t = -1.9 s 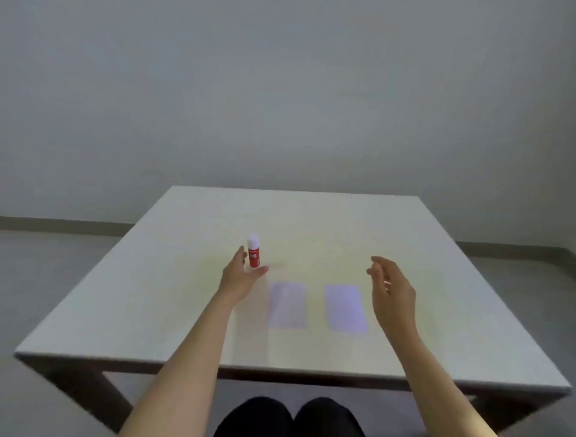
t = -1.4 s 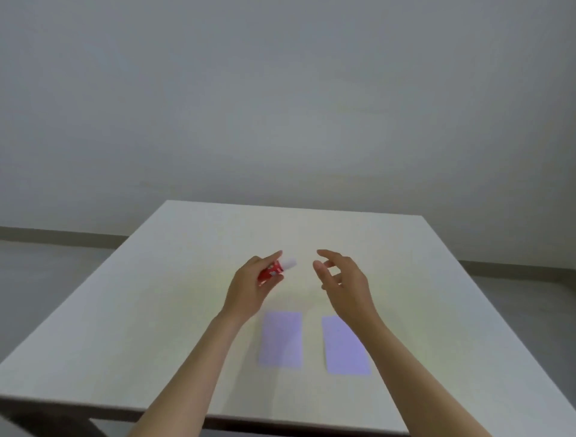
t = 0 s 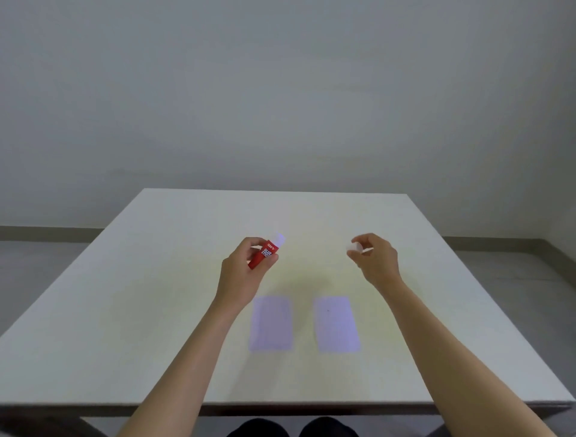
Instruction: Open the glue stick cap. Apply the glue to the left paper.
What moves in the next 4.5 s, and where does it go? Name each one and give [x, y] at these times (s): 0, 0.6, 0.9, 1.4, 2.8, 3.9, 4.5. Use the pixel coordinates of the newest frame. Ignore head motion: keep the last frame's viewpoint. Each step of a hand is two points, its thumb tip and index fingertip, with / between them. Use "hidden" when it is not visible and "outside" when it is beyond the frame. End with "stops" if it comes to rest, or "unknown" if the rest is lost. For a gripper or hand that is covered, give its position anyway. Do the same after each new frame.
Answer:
red and white glue stick: [265, 254] [268, 253] [287, 243] [284, 250] [292, 288] [291, 305] [291, 330]
small white glue cap: [356, 247] [358, 263] [360, 272] stops
left hand: [275, 253]/[270, 246] [274, 245]/[274, 246] [292, 238]/[294, 243] [286, 244]/[292, 249] [258, 331]/[258, 287] [256, 340]/[260, 290] [256, 341]/[259, 290]
right hand: [351, 251]/[352, 244] [347, 271]/[355, 235] [298, 259]/[297, 251] [296, 259]/[291, 261] [295, 284]/[289, 285] [287, 303]/[285, 299] [284, 334]/[285, 331]

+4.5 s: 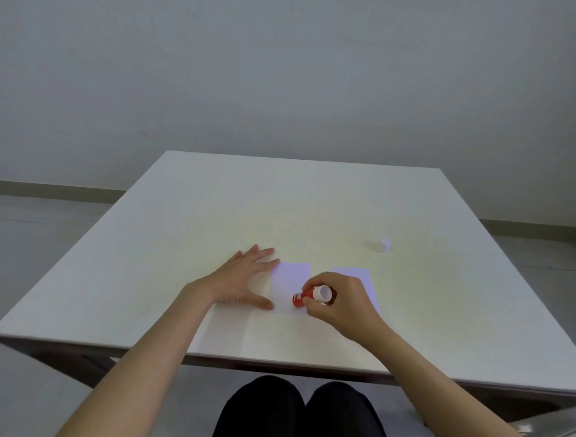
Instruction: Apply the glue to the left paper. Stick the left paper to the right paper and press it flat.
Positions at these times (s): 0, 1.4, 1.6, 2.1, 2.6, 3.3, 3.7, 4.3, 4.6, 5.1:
red and white glue stick: [311, 296] [316, 263] [310, 285] [327, 289] [298, 285] [331, 249] [325, 256] [244, 216] [247, 224] [248, 230]
left hand: [274, 305]/[279, 257] [274, 304]/[279, 256] [274, 304]/[279, 256] [274, 305]/[279, 256] [273, 306]/[279, 255] [274, 305]/[279, 254] [296, 254]/[297, 235] [245, 210]/[250, 225] [249, 223]/[248, 227] [250, 232]/[246, 231]
right hand: [303, 300]/[304, 297] [308, 262]/[310, 264] [304, 287]/[303, 288] [322, 290]/[320, 293] [292, 286]/[290, 289] [338, 244]/[332, 245] [334, 257]/[314, 262] [339, 271]/[326, 269] [332, 275]/[323, 273] [308, 284]/[302, 283]

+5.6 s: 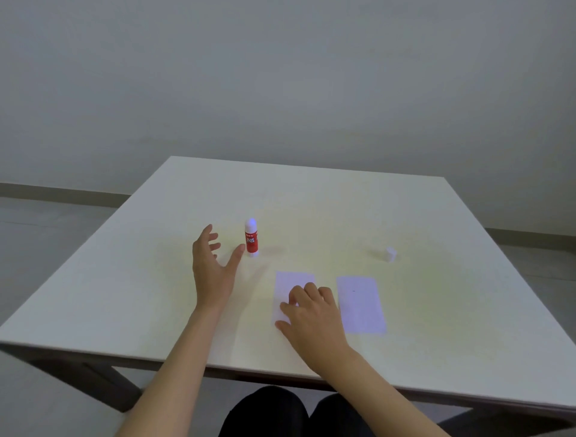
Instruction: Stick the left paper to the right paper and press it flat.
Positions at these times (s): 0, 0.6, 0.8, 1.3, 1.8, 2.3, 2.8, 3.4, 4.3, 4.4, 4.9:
pale purple paper sheet: [293, 294] [289, 310] [293, 304] [354, 247] [351, 241] [366, 254] [367, 293] [363, 301] stops
left hand: [242, 245]/[212, 225] [236, 240]/[218, 223] [239, 244]/[243, 240] [333, 259]/[339, 269] [330, 246]/[329, 253] [343, 247]/[343, 252] [348, 287]/[341, 286] [343, 293]/[336, 292] [342, 296]/[336, 298] [340, 296]/[335, 297] [361, 326]/[350, 276]
right hand: [279, 331]/[291, 331] [288, 350]/[295, 357] [287, 321]/[295, 333] [383, 251]/[377, 253] [382, 253]/[377, 264] [393, 260]/[391, 268] [384, 302]/[389, 309] [382, 307]/[388, 314] [384, 311]/[393, 315] stops

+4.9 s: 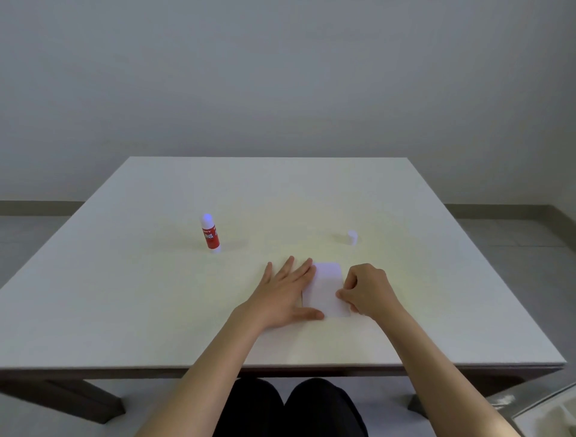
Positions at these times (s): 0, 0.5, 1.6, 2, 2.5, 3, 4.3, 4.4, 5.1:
pale purple paper sheet: [325, 289] [299, 290] [280, 294] stops
left hand: [323, 310]/[313, 263] [297, 312]/[288, 261] [284, 316]/[275, 263] [285, 316]/[276, 263] [275, 317]/[275, 264] [276, 318]/[275, 263] [275, 319]/[270, 259] stops
right hand: [344, 292]/[351, 293] [317, 291]/[325, 292] [282, 311]/[278, 274] [276, 316]/[267, 279] [269, 336]/[262, 296] [287, 352]/[277, 302] [270, 308]/[272, 267] [269, 316]/[265, 274] [279, 327]/[275, 282]

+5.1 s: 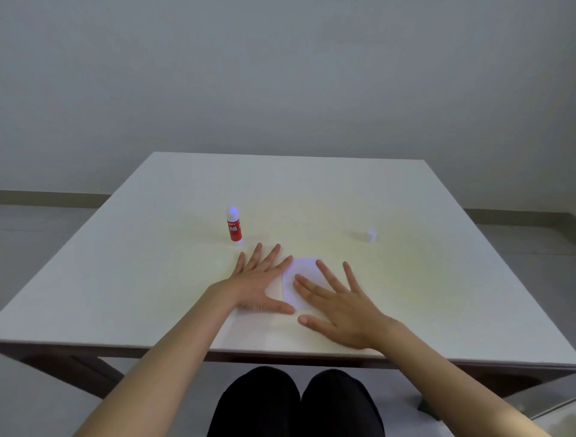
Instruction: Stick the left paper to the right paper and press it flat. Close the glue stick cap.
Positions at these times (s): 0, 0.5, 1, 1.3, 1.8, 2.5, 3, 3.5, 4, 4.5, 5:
red and white glue stick: [235, 226] [235, 226] [235, 226] [235, 226] [235, 226] [235, 226] [238, 227] [292, 235] [299, 235] stops
left hand: [294, 312]/[291, 255] [294, 311]/[290, 254] [294, 311]/[290, 255] [294, 311]/[290, 254] [293, 311]/[290, 254] [271, 250]/[264, 226] [240, 223]/[240, 237] [293, 223]/[301, 224] [305, 228]/[304, 223] stops
right hand: [302, 316]/[296, 274] [309, 320]/[308, 275] [283, 311]/[281, 268] [306, 295]/[309, 256] [302, 341]/[296, 290] [316, 305]/[311, 277] [318, 304]/[314, 269] [303, 259]/[283, 254] [287, 259]/[306, 257] [291, 261]/[303, 260] [295, 259]/[291, 259]

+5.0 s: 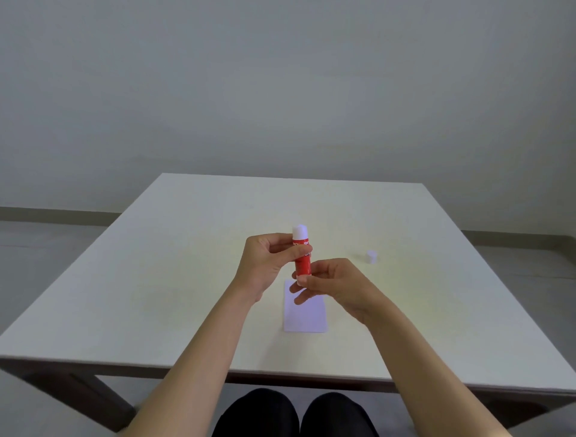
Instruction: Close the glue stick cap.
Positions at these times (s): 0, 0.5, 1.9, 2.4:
red and white glue stick: [301, 254] [285, 246] [292, 260] [285, 251]
small white glue cap: [371, 256] hidden [308, 252] [300, 238]
left hand: [307, 248]/[308, 241] [290, 252]/[293, 241] [302, 264]/[302, 253] [293, 253]/[291, 245]
right hand: [297, 278]/[293, 279] [365, 252]/[362, 229] [308, 243]/[320, 257] [315, 232]/[336, 261]

